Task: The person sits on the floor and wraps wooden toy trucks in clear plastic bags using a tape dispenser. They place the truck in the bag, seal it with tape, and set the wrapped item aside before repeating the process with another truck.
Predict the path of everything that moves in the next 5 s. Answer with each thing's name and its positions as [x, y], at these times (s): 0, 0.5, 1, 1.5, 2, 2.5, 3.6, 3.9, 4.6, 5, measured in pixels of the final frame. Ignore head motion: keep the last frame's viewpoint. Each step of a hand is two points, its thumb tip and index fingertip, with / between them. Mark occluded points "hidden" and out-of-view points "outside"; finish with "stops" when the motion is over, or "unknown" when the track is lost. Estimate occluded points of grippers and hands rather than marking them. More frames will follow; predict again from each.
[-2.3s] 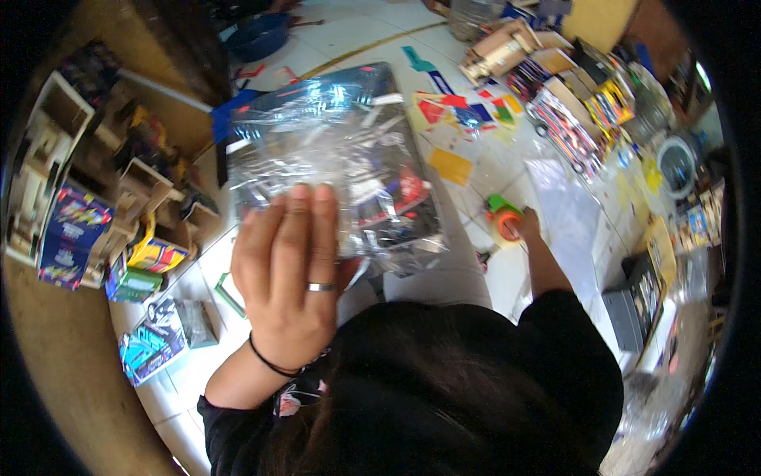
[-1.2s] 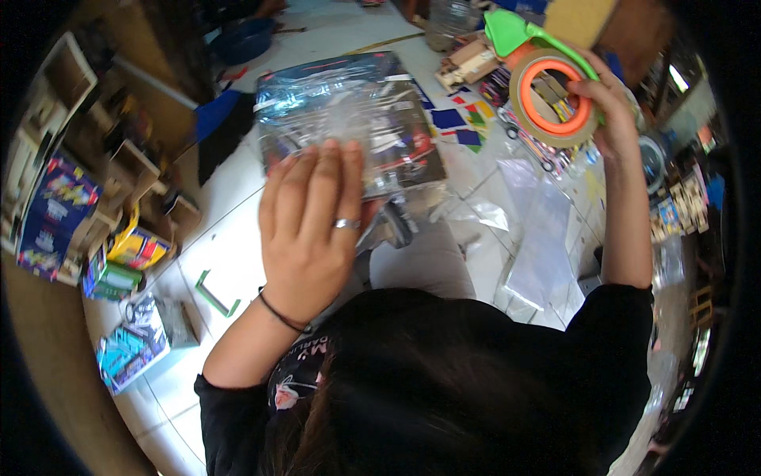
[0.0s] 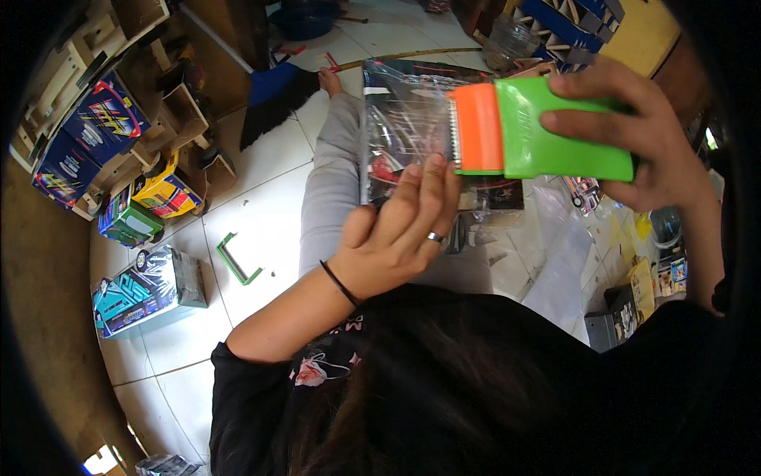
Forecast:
dark toy bus in clear plastic bag: [422, 133] [438, 150] [419, 107] [441, 145] [417, 145] [446, 154] [330, 184] [338, 189] [424, 205] [426, 222]
green and orange tape dispenser: [535, 129] [581, 188] [507, 209] [512, 241] [520, 237] stops
left hand: [428, 206]/[446, 167] [419, 210]/[432, 175] [506, 254]/[500, 177] [411, 75]/[371, 31] [332, 129]/[379, 132] [333, 106]/[331, 94] [150, 306]/[201, 286] [250, 141]/[267, 139] [368, 168]/[375, 154] [390, 266]/[368, 194]
right hand: [597, 156]/[546, 121] [616, 216]/[592, 182] [514, 213]/[515, 193] [519, 224]/[540, 220] [455, 117]/[412, 118] [445, 74]/[411, 83] [397, 138]/[401, 126] [442, 158]/[457, 150] [453, 125]/[434, 129] [505, 235]/[497, 176]

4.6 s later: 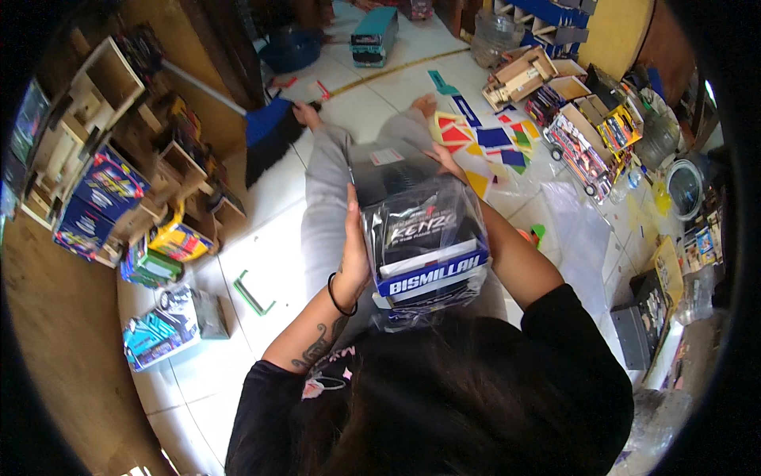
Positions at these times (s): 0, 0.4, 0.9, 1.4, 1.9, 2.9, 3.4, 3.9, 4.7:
dark toy bus in clear plastic bag: [414, 226] [401, 249] [396, 250] [398, 252] [401, 259] [400, 248] [404, 248] [402, 254] [401, 258]
left hand: [347, 200]/[359, 182] [373, 295]/[342, 229] [363, 260]/[365, 252] [372, 261]/[369, 252] [399, 243]/[392, 247] [354, 268]/[355, 266] [369, 263]/[363, 253] [409, 235]/[402, 227] [406, 235]/[397, 226]
right hand: [435, 138]/[421, 145] [486, 252]/[473, 189] [453, 265]/[452, 229] [443, 249]/[442, 241] [426, 237]/[427, 219] [445, 255]/[447, 246] [430, 241]/[432, 234] [428, 212]/[429, 200] [433, 231]/[435, 219]

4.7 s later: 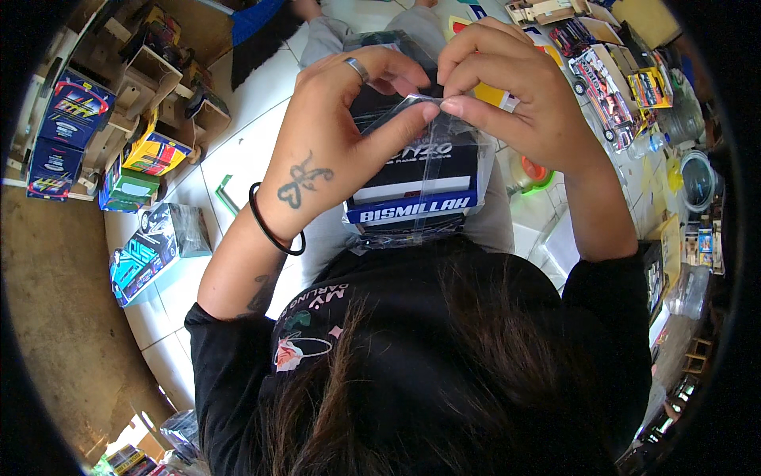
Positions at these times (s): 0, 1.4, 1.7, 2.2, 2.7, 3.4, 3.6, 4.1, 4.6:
left hand: [420, 115]/[408, 102] [421, 112]/[413, 119] [413, 137]/[407, 118] [364, 131]/[362, 120] [412, 119]/[416, 119] [407, 143]/[403, 135] [367, 146]/[363, 133] [402, 139]/[401, 130] [407, 145]/[406, 127]
right hand: [456, 115]/[460, 99] [453, 123]/[449, 103] [455, 124]/[457, 113] [449, 123]/[453, 115] [450, 117]/[455, 106] [477, 133]/[477, 106] [451, 141]/[453, 128] [454, 139]/[457, 126] [447, 150]/[450, 135]

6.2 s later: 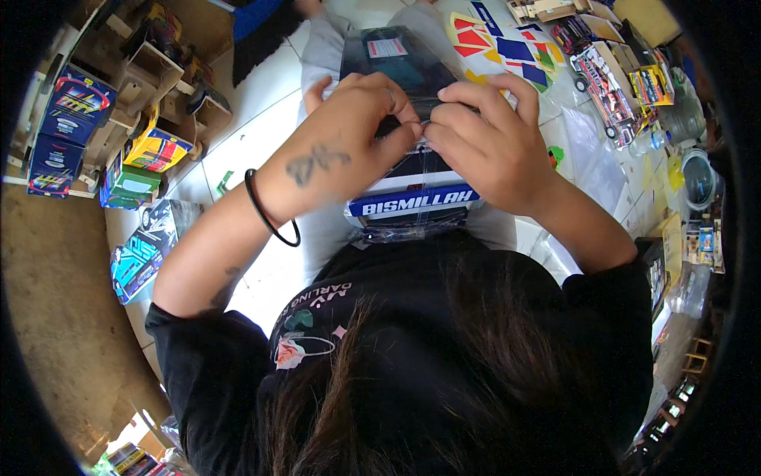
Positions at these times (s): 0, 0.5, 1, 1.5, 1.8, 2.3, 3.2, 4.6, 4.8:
dark toy bus in clear plastic bag: [410, 140] [415, 126] [404, 123] [412, 131] [410, 130] [415, 130] [411, 127] [476, 81] [465, 79]
left hand: [412, 136]/[407, 130] [407, 136]/[408, 133] [333, 146]/[333, 134] [409, 126]/[410, 118] [411, 127]/[407, 120] [408, 134]/[409, 130] [380, 160]/[400, 122] [509, 157]/[494, 78] [492, 168]/[479, 88]
right hand: [441, 145]/[440, 127] [494, 126]/[500, 108] [442, 140]/[450, 130] [447, 136]/[450, 120] [439, 147]/[437, 128] [452, 135]/[461, 124] [434, 135]/[446, 129] [501, 67]/[477, 78] [544, 150]/[564, 161]

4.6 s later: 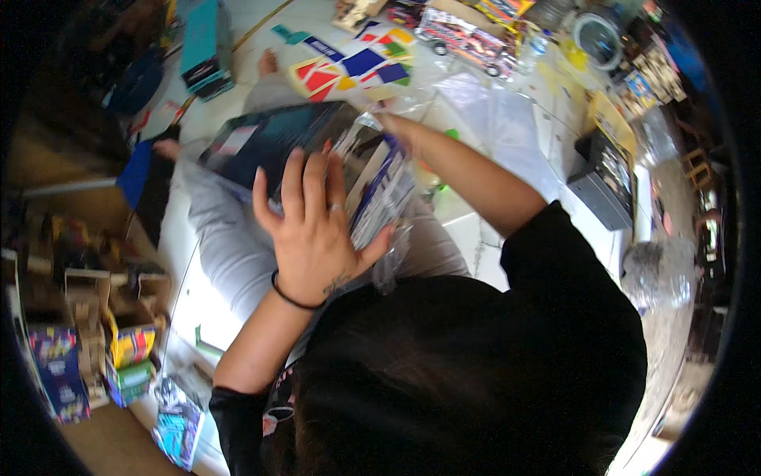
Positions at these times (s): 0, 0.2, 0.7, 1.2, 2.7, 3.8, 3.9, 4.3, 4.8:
dark toy bus in clear plastic bag: [315, 178] [308, 177] [314, 174] [289, 176] [278, 198] [283, 195] [282, 194] [281, 209] [289, 123]
green and orange tape dispenser: [438, 161] [439, 159] [460, 129] [385, 101] [426, 237] [486, 182] [483, 165] [457, 199] [461, 195]
left hand: [388, 223]/[329, 161] [381, 239]/[325, 176] [355, 238]/[310, 174] [370, 230]/[339, 185] [352, 232]/[327, 183] [355, 259]/[370, 224] [353, 257]/[368, 225] [288, 254]/[285, 184] [221, 174]/[218, 115]
right hand: [348, 112]/[335, 136] [440, 144]/[465, 139] [462, 125]/[459, 124] [438, 96]/[412, 44] [454, 260]/[443, 222] [497, 177]/[487, 153] [496, 163]/[495, 144] [453, 176]/[458, 148] [412, 23]/[336, 39]

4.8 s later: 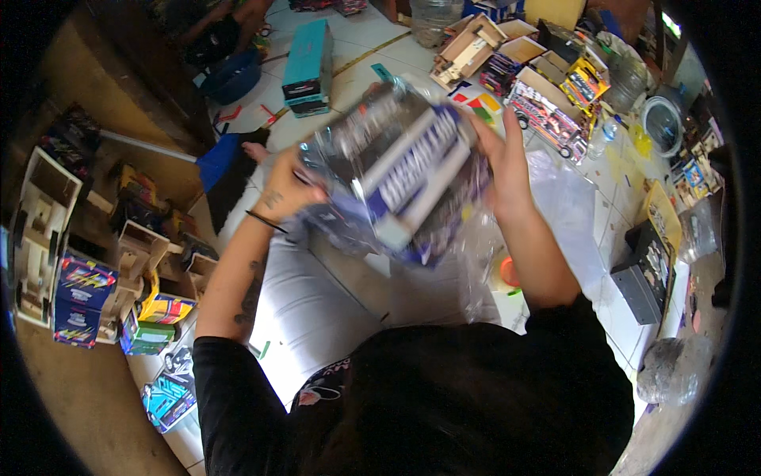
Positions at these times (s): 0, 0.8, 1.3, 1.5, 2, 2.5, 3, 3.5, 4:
dark toy bus in clear plastic bag: [392, 173] [379, 145] [374, 141] [361, 140] [362, 140] [377, 165] [416, 194] [416, 160] [272, 137]
left hand: [323, 197]/[326, 142] [300, 136]/[295, 136] [285, 136]/[288, 140] [273, 132]/[280, 138] [271, 137]/[282, 128] [286, 169]/[297, 170] [477, 210]/[458, 161] [417, 206]/[409, 196] [302, 250]/[248, 202]
right hand: [509, 112]/[445, 109] [416, 215]/[411, 197] [377, 262]/[395, 203] [400, 240]/[393, 196] [417, 241]/[411, 182] [505, 196]/[481, 169] [498, 171]/[472, 138] [492, 151]/[479, 139] [395, 117]/[370, 129]

